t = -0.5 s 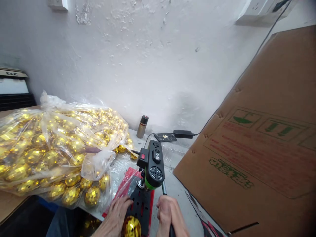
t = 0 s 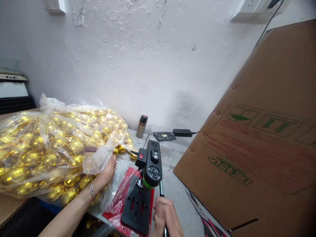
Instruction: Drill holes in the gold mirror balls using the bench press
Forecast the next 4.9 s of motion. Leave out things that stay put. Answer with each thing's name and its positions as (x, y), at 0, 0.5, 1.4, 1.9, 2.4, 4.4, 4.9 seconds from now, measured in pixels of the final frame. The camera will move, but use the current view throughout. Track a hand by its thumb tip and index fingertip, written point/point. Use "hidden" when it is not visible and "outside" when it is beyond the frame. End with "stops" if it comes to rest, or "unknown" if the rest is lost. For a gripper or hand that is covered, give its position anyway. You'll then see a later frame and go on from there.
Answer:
drill press lever handle: (164, 209) (163, 211) (165, 214) (165, 215) (165, 213) hidden (157, 213)
gold mirror ball: hidden hidden (135, 197) (137, 199) (140, 201) stops

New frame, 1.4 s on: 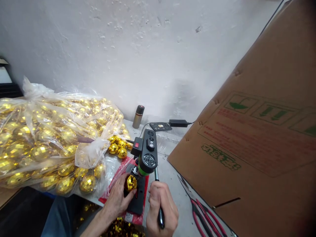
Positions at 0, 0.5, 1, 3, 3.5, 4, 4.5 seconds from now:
drill press lever handle: (159, 197) (159, 198) (159, 197) hidden (152, 196) (159, 195) (159, 197)
gold mirror ball: (131, 183) (133, 185) (135, 186) (137, 186) (137, 187) hidden hidden
left hand: (133, 189)/(131, 174) (137, 193)/(135, 178) (138, 194)/(137, 183) (139, 195)/(139, 181) (140, 194)/(139, 180) (125, 171)/(124, 158) (127, 160)/(124, 155)

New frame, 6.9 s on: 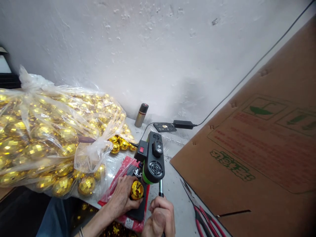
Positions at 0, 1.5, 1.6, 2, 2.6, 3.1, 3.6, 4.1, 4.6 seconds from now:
drill press lever handle: (161, 208) hidden (166, 211) (167, 212) (170, 212) (169, 212) (163, 211) stops
gold mirror ball: (115, 148) hidden (118, 152) (123, 177) (128, 185) (134, 188) (137, 190) stops

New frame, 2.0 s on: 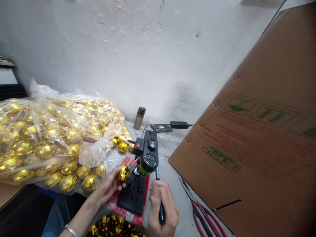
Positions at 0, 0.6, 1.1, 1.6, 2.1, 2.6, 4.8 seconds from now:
gold mirror ball: (123, 173) (128, 181) (134, 183) (136, 183) (136, 183) (135, 183) hidden
left hand: (125, 166)/(125, 171) (136, 183)/(130, 174) (136, 192)/(135, 178) (140, 195)/(138, 180) (140, 195)/(138, 180) (140, 194)/(138, 181) (127, 155)/(125, 152)
right hand: (154, 187)/(147, 196) (157, 185)/(149, 196) (156, 186)/(149, 196) (154, 193)/(145, 205) stops

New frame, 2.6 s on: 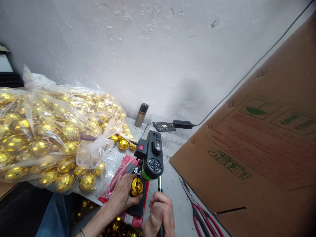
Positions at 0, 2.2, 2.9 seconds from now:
gold mirror ball: (123, 144) (125, 151) (132, 185)
left hand: (139, 195)/(138, 180) (127, 153)/(125, 150) (135, 185)/(131, 175)

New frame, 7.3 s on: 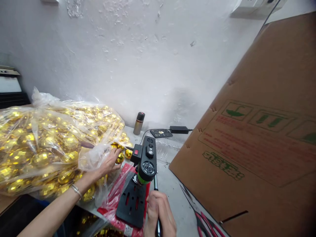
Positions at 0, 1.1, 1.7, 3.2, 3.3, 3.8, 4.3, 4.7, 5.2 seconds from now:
drill press lever handle: (157, 204) (158, 208) (163, 201) (155, 207) (155, 207) (155, 208) (152, 212) (159, 208) (158, 206)
gold mirror ball: (120, 158) (123, 190) (129, 191) (136, 198) (136, 198) (137, 198) (138, 199) (137, 197) outside
left hand: (121, 163)/(122, 153) (126, 193)/(124, 182) (132, 195)/(130, 182) (137, 208)/(138, 190) (137, 208)/(138, 190) (137, 209)/(138, 190) (138, 209)/(138, 190) (138, 209)/(138, 189) (115, 166)/(114, 165)
right hand: (152, 198)/(145, 213) (152, 200)/(145, 213) (158, 189)/(150, 201) (153, 206)/(141, 218) (153, 205)/(141, 219) (152, 207)/(143, 219) (148, 212)/(140, 220) (155, 199)/(147, 212) (154, 195)/(146, 207)

